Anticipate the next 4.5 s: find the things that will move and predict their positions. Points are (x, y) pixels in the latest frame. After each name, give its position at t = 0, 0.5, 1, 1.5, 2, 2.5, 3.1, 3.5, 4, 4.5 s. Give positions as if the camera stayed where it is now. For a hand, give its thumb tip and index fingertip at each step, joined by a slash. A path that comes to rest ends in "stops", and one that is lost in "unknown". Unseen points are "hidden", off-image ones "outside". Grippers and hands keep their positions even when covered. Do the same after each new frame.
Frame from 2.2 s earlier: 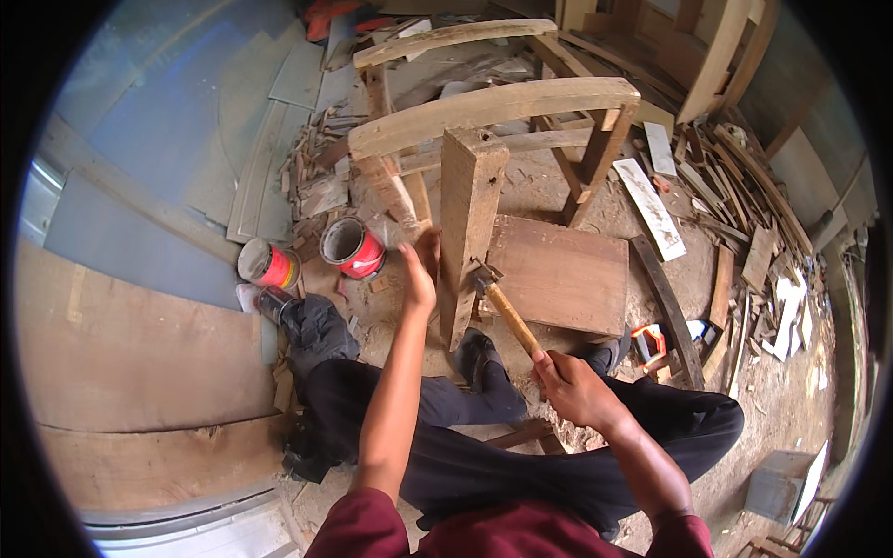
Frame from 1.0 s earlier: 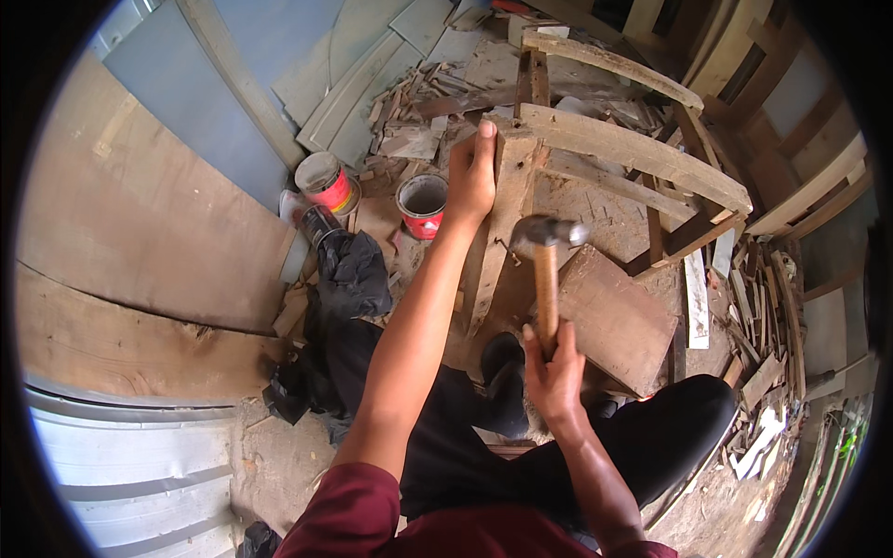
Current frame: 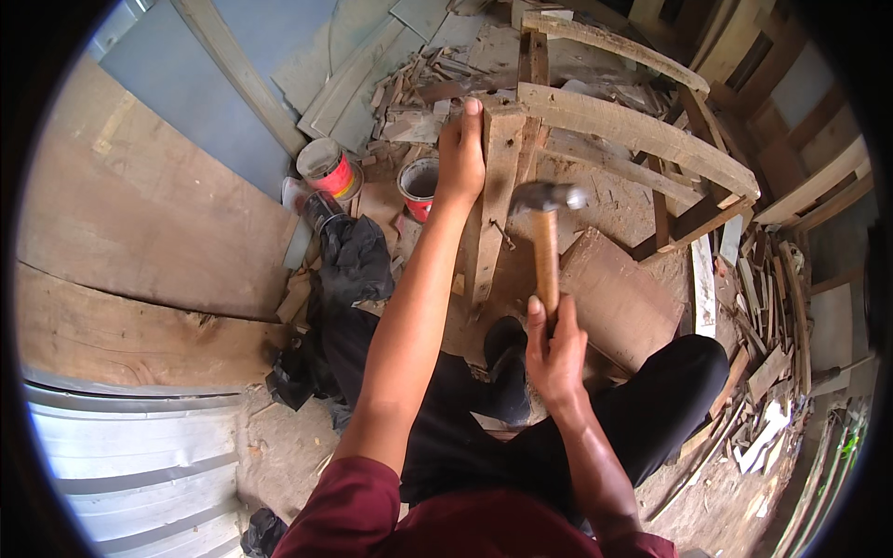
claw hammer with wooden handle: (547, 255) (536, 279) (527, 272) (515, 291) (583, 260) (535, 326) (532, 334) (541, 333) (520, 311) (528, 309)
weathered wooden beam with nails: (491, 209) (499, 209) (488, 206) (487, 210) (468, 199) (457, 213) (488, 225) (503, 217) (496, 194) (469, 193)
left hand: (465, 100)/(491, 137) (472, 101)/(501, 139) (446, 105)/(487, 126) (443, 111)/(482, 126) (434, 98)/(450, 125) (435, 117)/(432, 117) (412, 145)/(491, 173) (444, 128)/(512, 164) (438, 101)/(505, 139) (421, 99)/(434, 129)
right hand: (534, 304)/(548, 308) (524, 325)/(538, 327) (528, 331)/(542, 335) (495, 319)/(504, 318) (538, 301)/(534, 311) (521, 330)/(516, 340) (541, 350)/(529, 356) (547, 360)/(536, 359) (518, 351)/(501, 349) (524, 342)/(519, 350)

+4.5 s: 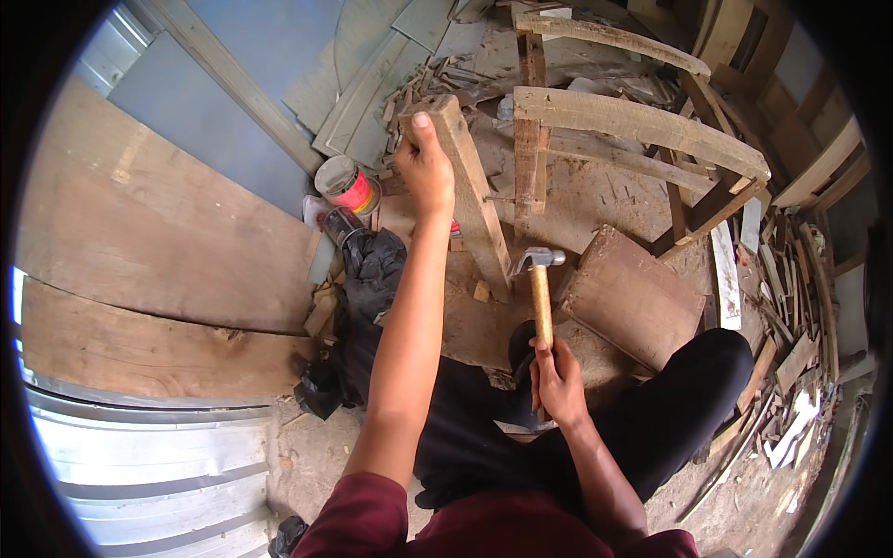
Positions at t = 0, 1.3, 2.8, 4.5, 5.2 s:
claw hammer with wooden handle: (541, 310) (591, 283) (609, 335) (653, 331) (653, 331)
weathered wooden beam with nails: (472, 199) (494, 202) (437, 217) (657, 205) (604, 209)
left hand: (414, 113)/(433, 140) (431, 120)/(483, 128) (399, 169)/(389, 159) (500, 137)/(506, 147) (445, 189)/(442, 190)
right hand: (538, 343)/(535, 351) (589, 338)/(602, 314) (591, 359)/(592, 365) (761, 225)/(740, 229) (691, 216)/(677, 232)

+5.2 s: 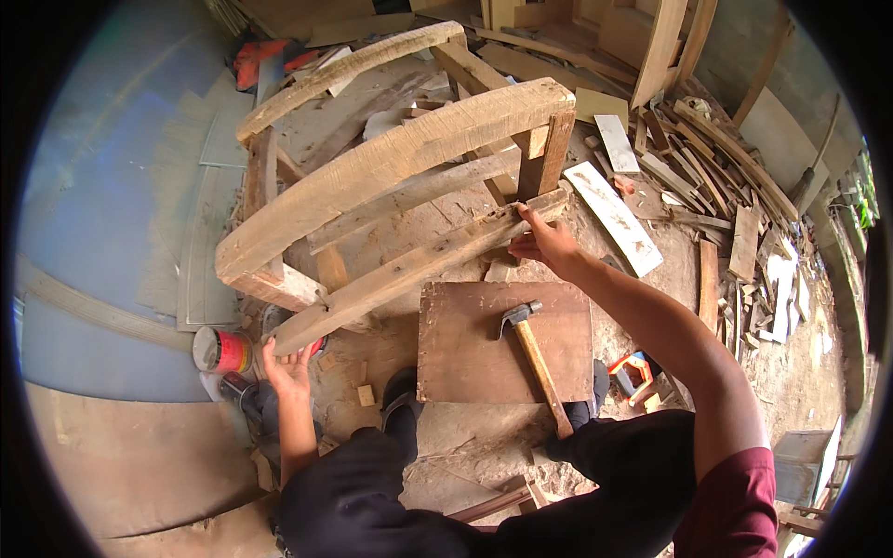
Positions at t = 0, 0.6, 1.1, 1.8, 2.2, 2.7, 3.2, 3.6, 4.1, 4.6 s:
weathered wooden beam with nails: (419, 265) (408, 282) (401, 286) (417, 291) (386, 268) (463, 255) (495, 228) (496, 215) (512, 220) (424, 250)
left hand: (268, 338)/(276, 332) (288, 337)/(299, 327) (307, 330)/(319, 322) (323, 347)/(322, 321) (260, 340)/(277, 307) (294, 375)/(273, 276) (274, 327)/(310, 306) (286, 328)/(316, 317) (301, 324)/(329, 313) (267, 338)/(280, 291)
right hand: (523, 205)/(525, 226) (521, 217)/(515, 241) (537, 213)/(526, 233) (552, 206)/(541, 216) (643, 133)/(602, 125) (745, 181)/(706, 139) (703, 150)/(650, 125) (637, 143)/(624, 130) (638, 130)/(653, 151) (628, 162)/(609, 170)

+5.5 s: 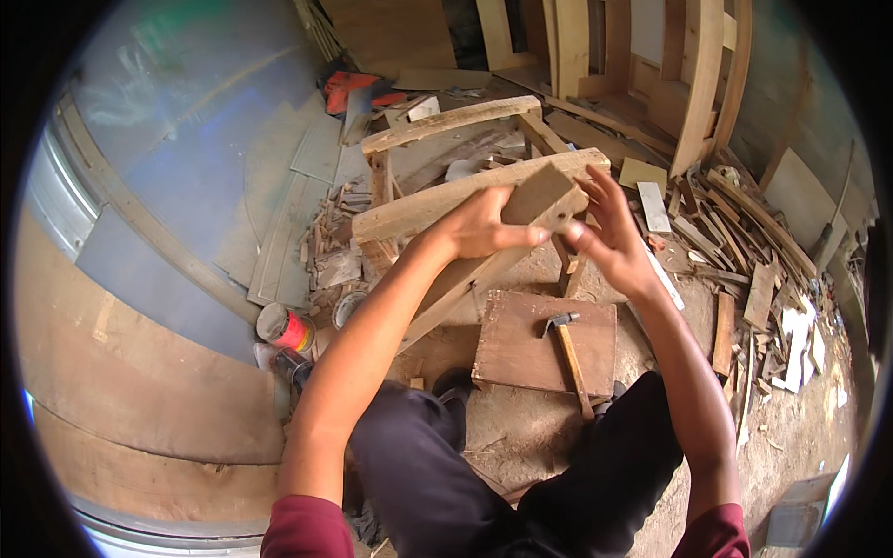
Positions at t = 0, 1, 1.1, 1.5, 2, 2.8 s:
weathered wooden beam with nails: (477, 262) (493, 320) (487, 318) (481, 292) (485, 289) (482, 300)
left hand: (545, 237)/(540, 205) (473, 334)/(469, 312) (481, 332)/(474, 302) (492, 296)/(487, 274) (496, 293)/(499, 267) (503, 302)/(500, 271)
right hand: (569, 227)/(591, 168) (597, 283)/(598, 286) (594, 286)/(593, 292) (596, 252)/(588, 266) stops

